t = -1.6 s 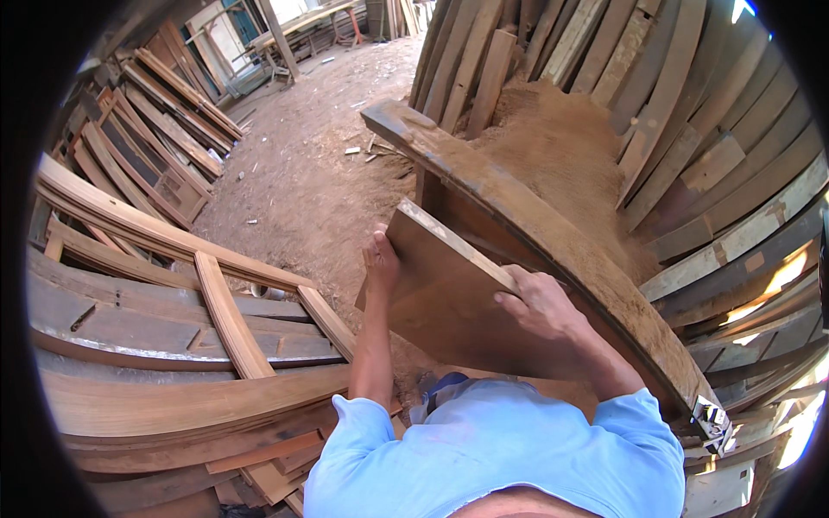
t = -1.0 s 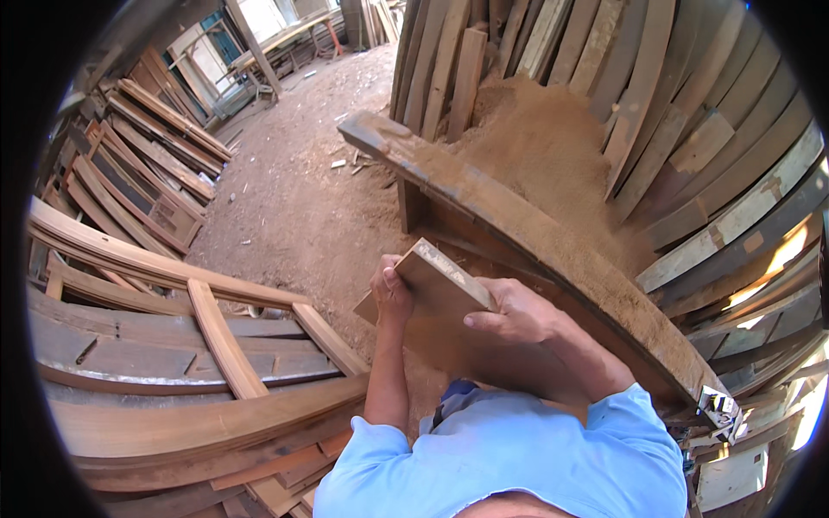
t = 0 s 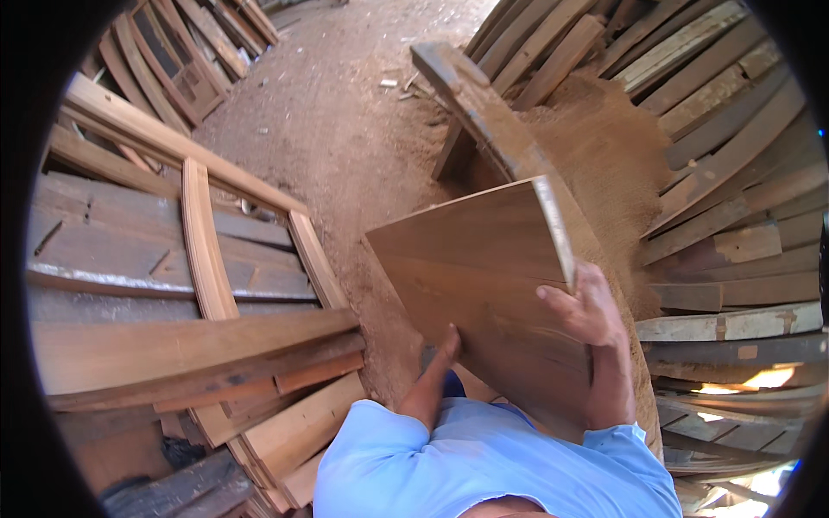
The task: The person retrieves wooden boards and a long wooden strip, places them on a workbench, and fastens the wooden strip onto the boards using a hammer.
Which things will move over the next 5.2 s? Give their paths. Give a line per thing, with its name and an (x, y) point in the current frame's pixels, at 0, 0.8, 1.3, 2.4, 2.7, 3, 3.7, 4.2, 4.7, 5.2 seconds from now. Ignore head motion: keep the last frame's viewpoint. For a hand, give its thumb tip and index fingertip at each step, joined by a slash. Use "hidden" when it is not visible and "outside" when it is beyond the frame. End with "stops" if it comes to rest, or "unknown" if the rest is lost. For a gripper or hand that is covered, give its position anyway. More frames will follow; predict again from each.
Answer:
wide wooden panel: (486, 291) (528, 330) (556, 324) (545, 284) (549, 260) (533, 238) (545, 237) (546, 238) (540, 239) (535, 227)
left hand: (451, 327)/(453, 324) (483, 376)/(497, 373) (468, 352)/(486, 345) (499, 314)/(490, 320) (502, 286)/(496, 294) (483, 254)/(475, 264) (476, 247)/(475, 255) (485, 247)/(485, 255) (465, 246)/(463, 254) (467, 254)/(467, 263)
right hand: (548, 292)/(544, 263) (607, 399)/(606, 380) (667, 444)/(677, 424) (625, 391)/(618, 395) (635, 368)/(630, 370) (629, 336)/(625, 339) (575, 367)/(566, 371) (588, 353)/(580, 355) (559, 363)/(550, 366) (582, 360)/(571, 362)

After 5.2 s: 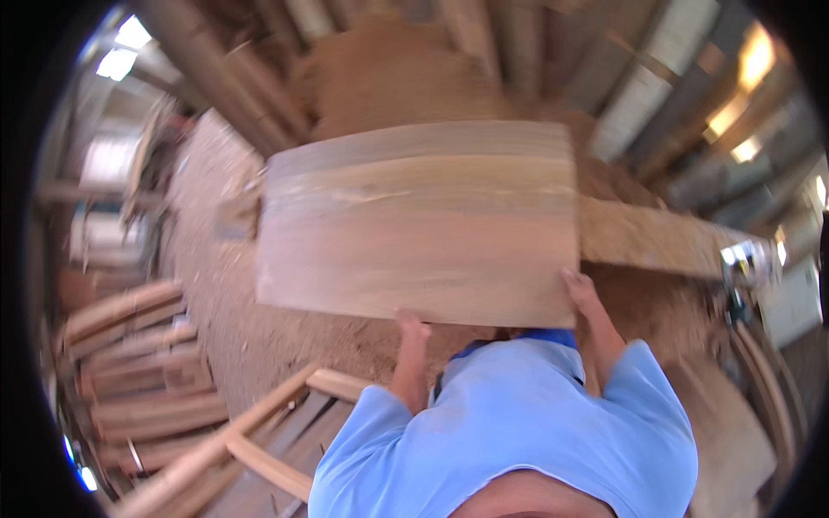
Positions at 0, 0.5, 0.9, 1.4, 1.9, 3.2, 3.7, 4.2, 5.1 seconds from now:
wide wooden panel: (421, 223) (422, 220) (428, 219) (431, 218) (475, 140) (475, 140) (475, 140) hidden hidden
left hand: (400, 307)/(413, 303) (398, 301)/(408, 300) (402, 296)/(413, 298) (393, 292)/(406, 295) (494, 335)/(488, 336) (637, 325)/(631, 320) (707, 293)/(702, 293) (707, 325)/(702, 327) (772, 412)/(769, 408)
right hand: (570, 274)/(567, 281) (565, 272)/(563, 276) (566, 276)/(563, 280) (554, 309)/(553, 315) (580, 406)/(580, 407) (624, 421)/(618, 421) (642, 423)/(636, 424) (712, 426)/(707, 426) outside

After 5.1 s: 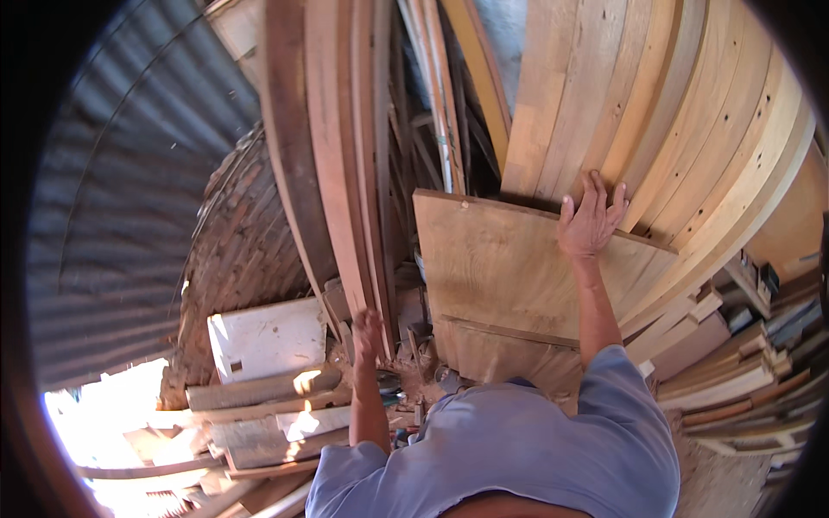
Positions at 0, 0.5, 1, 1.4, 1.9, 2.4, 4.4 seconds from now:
long yellow wooden strip with red end: (482, 78) (482, 78) (478, 59) (508, 61) (494, 63) (388, 41) outside
left hand: (373, 309)/(376, 312) (476, 114)/(459, 105) (497, 76)/(461, 79) (522, 82)/(500, 76) (496, 65)/(501, 66) outside outside
right hand: (567, 197)/(585, 177) (576, 204)/(580, 200) (572, 209)/(576, 207) (574, 213)/(578, 210) (577, 209)/(579, 205) (577, 209)/(580, 203) (431, 395)/(411, 403)

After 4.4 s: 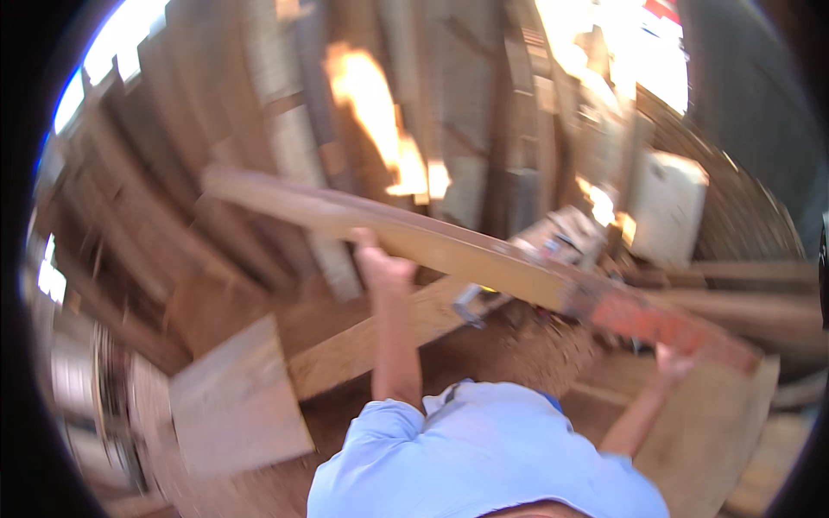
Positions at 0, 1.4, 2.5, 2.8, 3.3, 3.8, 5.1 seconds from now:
long yellow wooden strip with red end: (479, 259) (353, 375) (324, 388) (307, 384) (302, 382) (298, 383) (293, 389)
hammer with wooden handle: hidden hidden (561, 268) (561, 268) (561, 268) (561, 268) (487, 270)
metal try square: hidden (458, 307) (458, 307) (458, 307) (486, 277) (505, 266) hidden
left hand: (380, 226)/(390, 214) (324, 386)/(322, 384) (312, 399)/(314, 401) (363, 358)/(350, 343) (416, 340)/(406, 309) (413, 341)/(405, 313) (410, 387)/(397, 371)
right hand: (698, 345)/(685, 327) (543, 285)/(525, 289) (386, 357)/(386, 362) (474, 331)/(490, 327) (501, 319)/(502, 323) (539, 305)/(536, 308) (513, 290)/(515, 285)

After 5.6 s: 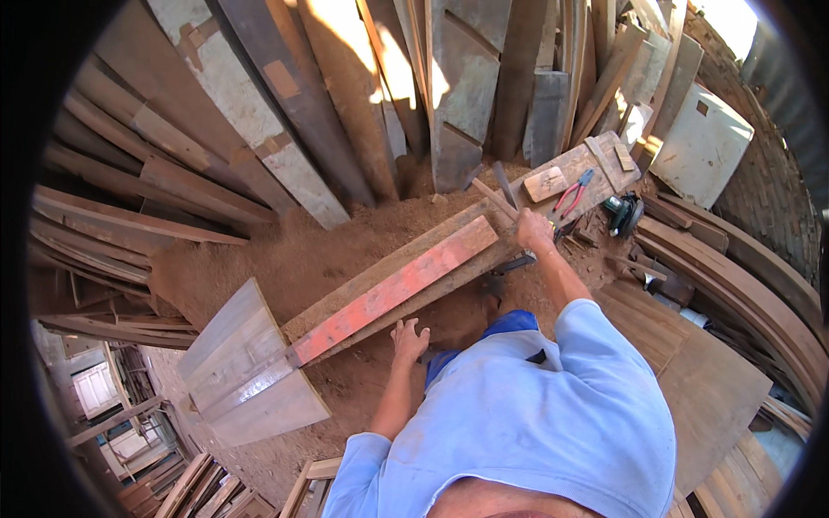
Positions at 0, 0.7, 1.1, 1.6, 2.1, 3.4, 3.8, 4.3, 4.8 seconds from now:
long yellow wooden strip with red end: (298, 354) (298, 354) (298, 354) (298, 354) (298, 354) (298, 354) (298, 354) (298, 354) (276, 360)
hammer with wooden handle: (499, 202) (593, 178) (488, 226) (327, 305) (303, 386) (241, 391) (235, 390) (231, 397) (225, 401)
metal try square: (518, 262) (569, 197) (569, 197) hidden hidden hidden hidden hidden hidden
left hand: (427, 331)/(414, 319) (431, 330)/(420, 325) (429, 341)/(421, 338) (401, 407)/(404, 406) (439, 447)/(444, 446) (334, 475)/(339, 474) (280, 466)/(282, 464) (232, 439)/(229, 438) (210, 413)/(211, 409)
right hand: (523, 228)/(527, 218) (574, 205)/(574, 208) (546, 206)/(550, 205) (354, 310)/(361, 312) (330, 375)/(327, 364) (249, 388)/(249, 377) (247, 390)/(243, 378) (243, 395)/(239, 385) (239, 404)/(232, 393)

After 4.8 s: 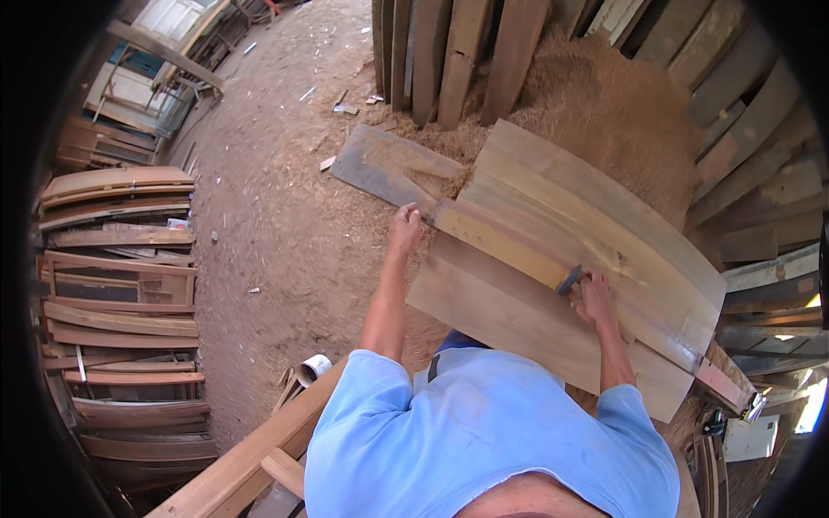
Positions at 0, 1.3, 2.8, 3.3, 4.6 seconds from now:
long yellow wooden strip with red end: (589, 293) (576, 279) (556, 270) (555, 269) (544, 259)
hammer with wooden handle: (576, 285) (552, 259) (450, 216) (452, 210) (456, 224)
left hand: (415, 212)/(413, 206) (417, 214)/(421, 182) stops
right hand: (576, 306)/(582, 285) (546, 274)/(555, 260) (468, 243)/(470, 219) (455, 234)/(457, 211) (469, 246)/(482, 243)

